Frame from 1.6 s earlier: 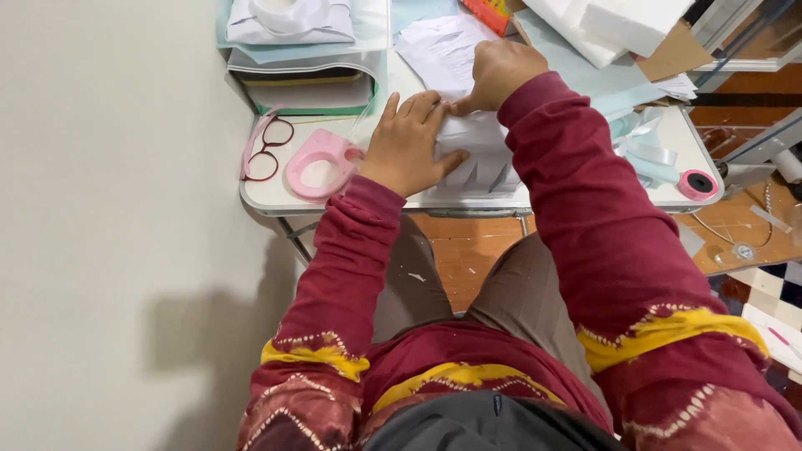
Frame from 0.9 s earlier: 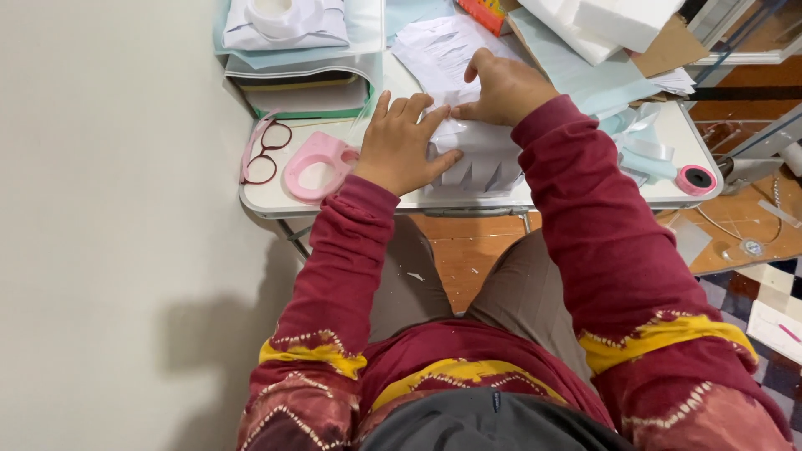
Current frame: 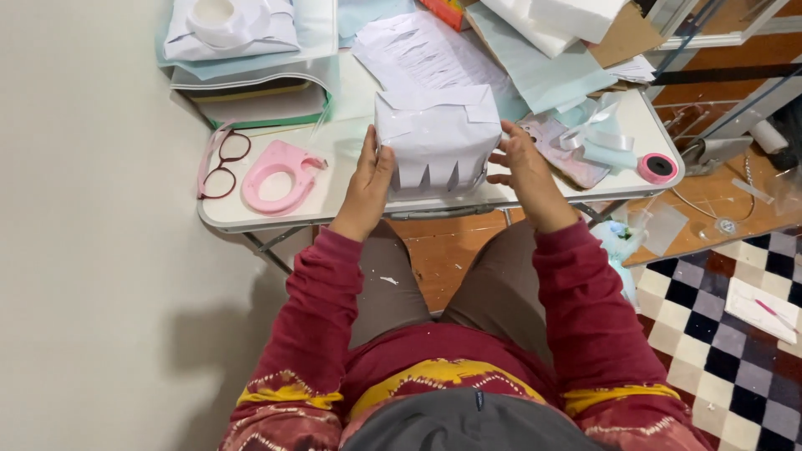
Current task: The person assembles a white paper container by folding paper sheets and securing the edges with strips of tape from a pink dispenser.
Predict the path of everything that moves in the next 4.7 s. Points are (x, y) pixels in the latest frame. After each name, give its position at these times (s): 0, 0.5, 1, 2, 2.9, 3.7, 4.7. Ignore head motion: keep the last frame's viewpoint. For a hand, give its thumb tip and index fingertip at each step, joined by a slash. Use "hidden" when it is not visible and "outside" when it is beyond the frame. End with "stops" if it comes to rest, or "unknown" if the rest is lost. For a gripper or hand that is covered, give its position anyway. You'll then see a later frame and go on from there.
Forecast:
white paper-wrapped box: (436, 140) (437, 186) (550, 158) (717, 164) (715, 163) (661, 145) (679, 154)
printed paper sheet with slits: (424, 55) (424, 55) (424, 55) (439, 72) (450, 44) (438, 173) (447, 178)
left hand: (386, 145)/(370, 125) (368, 183)/(380, 152) (432, 160)/(432, 123) (456, 142)/(430, 141) (387, 62)/(396, 49) (428, 237)/(441, 245) (428, 230)/(413, 219)
right hand: (517, 134)/(500, 123) (482, 258)/(498, 200) (532, 224)/(662, 181) (675, 204)/(798, 230) (676, 206)/(799, 231) (597, 199)/(770, 204) (627, 212)/(784, 225)

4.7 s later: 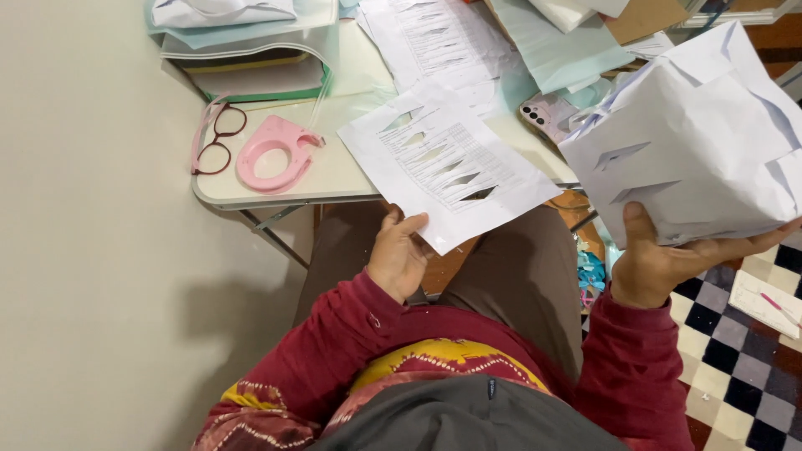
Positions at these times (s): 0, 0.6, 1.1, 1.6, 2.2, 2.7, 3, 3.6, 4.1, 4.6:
white paper-wrapped box: (692, 144) (696, 143) (692, 144) (662, 136) (437, 146) (432, 153) (433, 151) stops
printed paper sheet with slits: (445, 163) (439, 170) (427, 168) (421, 170) (365, 171) (360, 170) (362, 171) stops
left hand: (424, 216)/(410, 204) (441, 195)/(461, 195) (447, 195)/(478, 207) (411, 208)/(416, 209) (380, 215)/(409, 218) (397, 217)/(416, 213) (400, 219)/(420, 215) (383, 221)/(396, 208) (387, 224)/(400, 213) (339, 204)/(314, 189)
right hand: (632, 204)/(798, 224) (654, 202)/(800, 235) (634, 206)/(796, 238) (595, 197)/(754, 215) (445, 181)/(412, 181) (436, 206)/(398, 194) (440, 203)/(401, 191) (442, 200)/(406, 192) (440, 201)/(411, 186) (527, 187)/(558, 160)

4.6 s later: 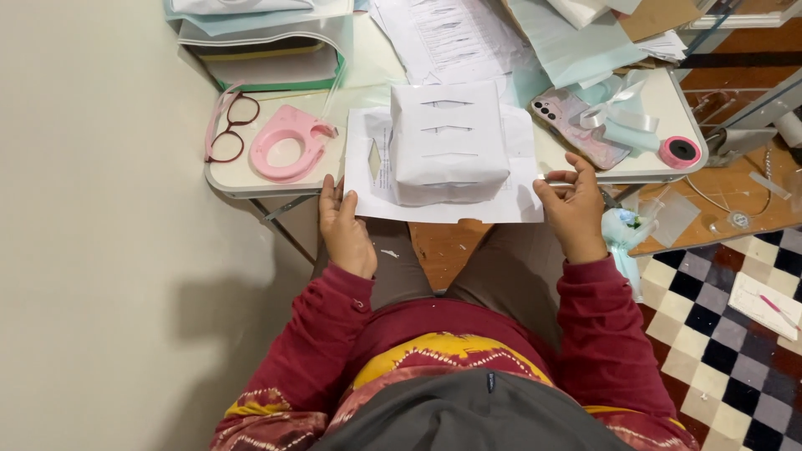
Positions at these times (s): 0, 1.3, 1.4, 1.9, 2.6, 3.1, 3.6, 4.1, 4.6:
white paper-wrapped box: (449, 142) (468, 115) (472, 112) (464, 111) (464, 112) (459, 109) (453, 118) stops
printed paper sheet with slits: (378, 165) (446, 191) (447, 193) (449, 169) (450, 170) (445, 170) (461, 198) stops
pink tape dispenser: (289, 144) (289, 144) (289, 144) (289, 144) (289, 144) (289, 144) (289, 144) (289, 143) (402, 150)
left hand: (352, 194)/(326, 179) (426, 138)/(411, 96) (415, 130)/(413, 84) (426, 84)/(433, 78) (422, 87)/(431, 74) (425, 89)/(433, 78) (339, 82)/(349, 49) (322, 169)/(302, 152) (421, 199)/(414, 182)
right hand: (538, 182)/(570, 155) (488, 216)/(530, 139) (468, 238)/(512, 157) (431, 227)/(478, 158) (475, 161)/(477, 174) (465, 144)/(470, 158) (494, 227)/(499, 225) (538, 227)/(541, 228) (516, 233)/(533, 225)

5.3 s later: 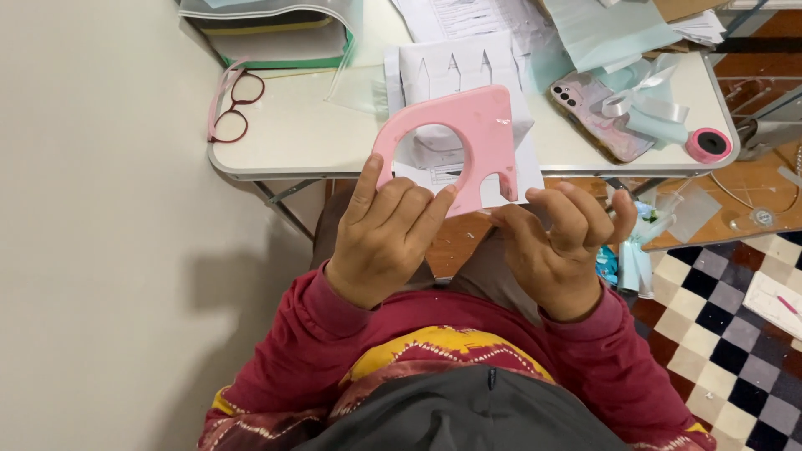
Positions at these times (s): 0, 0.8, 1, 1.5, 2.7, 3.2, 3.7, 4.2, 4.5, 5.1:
printed paper sheet with slits: (524, 169) (524, 169) (459, 188) (468, 183) (468, 144) (467, 144) (473, 143) (474, 143) (471, 144) (455, 141)
pink tape dispenser: (446, 148) (352, 111) (312, 131) stops
left hand: (419, 186)/(449, 192) (357, 165)/(358, 152) (323, 160)/(316, 148) (435, 243)/(443, 164) (427, 151)/(415, 153) (426, 148)/(416, 149) (451, 157)/(445, 116) (451, 138)/(447, 118) stops
right hand: (487, 205)/(505, 218) (544, 189)/(587, 155) (507, 225)/(515, 167) (527, 173)/(509, 150) (511, 138)/(520, 95) (500, 142)/(530, 85) (493, 134)/(527, 89) (494, 129)/(528, 88) (485, 156)/(508, 124) (467, 134)/(478, 142)

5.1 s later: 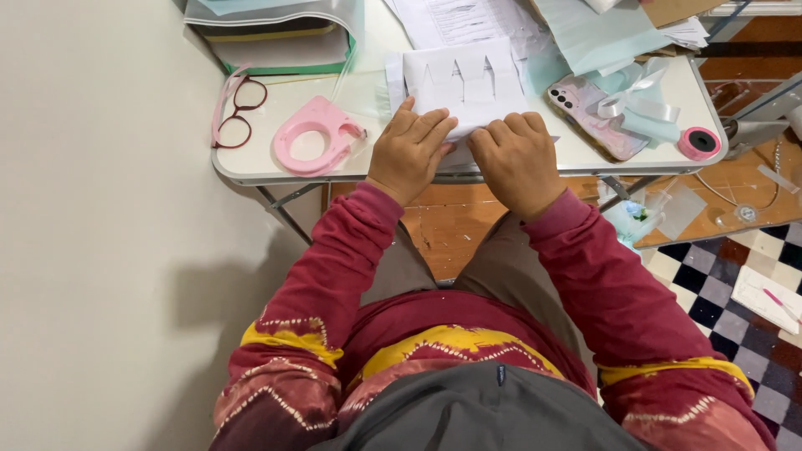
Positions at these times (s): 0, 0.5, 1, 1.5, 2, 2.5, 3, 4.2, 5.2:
white paper-wrapped box: (462, 93) (461, 92) (467, 91) (467, 96) (467, 98) (472, 99) (485, 102) (472, 110) (477, 122)
printed paper sheet with slits: (461, 143) (462, 146) (487, 141) (474, 149) (469, 151) (471, 161) (500, 3) (515, 43) (485, 67)
left hand: (451, 140)/(453, 118) (454, 143)/(452, 119) (455, 145)/(453, 119) (416, 108)/(386, 73) (429, 86)/(392, 87) (441, 84)/(385, 88) (443, 135)/(425, 52) (486, 50)/(453, 55) (435, 83)/(447, 87)
right hand: (473, 136)/(483, 144) (469, 127)/(485, 97) (549, 101)/(578, 79) (571, 105)/(570, 103) (526, 92)/(539, 93) (524, 119)/(536, 101) (508, 163)/(551, 70) (498, 141)/(498, 100) (503, 128)/(520, 67)

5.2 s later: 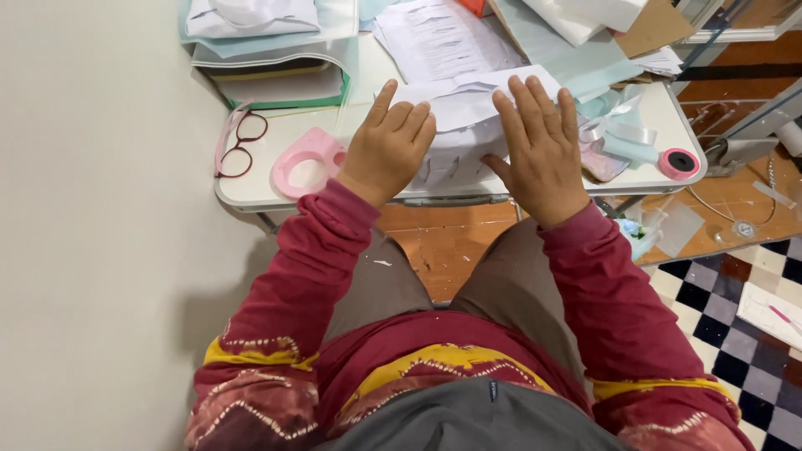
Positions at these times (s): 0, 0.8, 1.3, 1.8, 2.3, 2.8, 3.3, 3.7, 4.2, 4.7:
white paper-wrapped box: (459, 148) (458, 151) (460, 150) (460, 149) (458, 149) (443, 146) (440, 146) (453, 152) (460, 151) (466, 149)
printed paper sheet with slits: (464, 98) (463, 103) (460, 100) (459, 101) (461, 98) (458, 98) (456, 100) (487, 93) (483, 100) (472, 113)
pink tape dispenser: (307, 164) (307, 164) (307, 164) (307, 164) (307, 164) (308, 157) (304, 112) (418, 63) (416, 72) (423, 71)
left hand: (418, 114)/(430, 117) (447, 135)/(431, 114) (442, 131)/(428, 118) (435, 137)/(429, 116) (429, 138)/(429, 124) (355, 150)/(337, 138) (344, 138)/(325, 139) (451, 105)/(426, 92) (452, 114)/(428, 98) (450, 119)/(430, 101)
right hand: (487, 152)/(497, 97) (478, 144)/(495, 113) (486, 124)/(495, 116) (490, 127)/(494, 114) (489, 134)/(498, 117) (475, 129)/(475, 122) (473, 130)/(475, 120) (473, 132)/(474, 125) (465, 117)/(496, 86) (480, 88)/(489, 96)

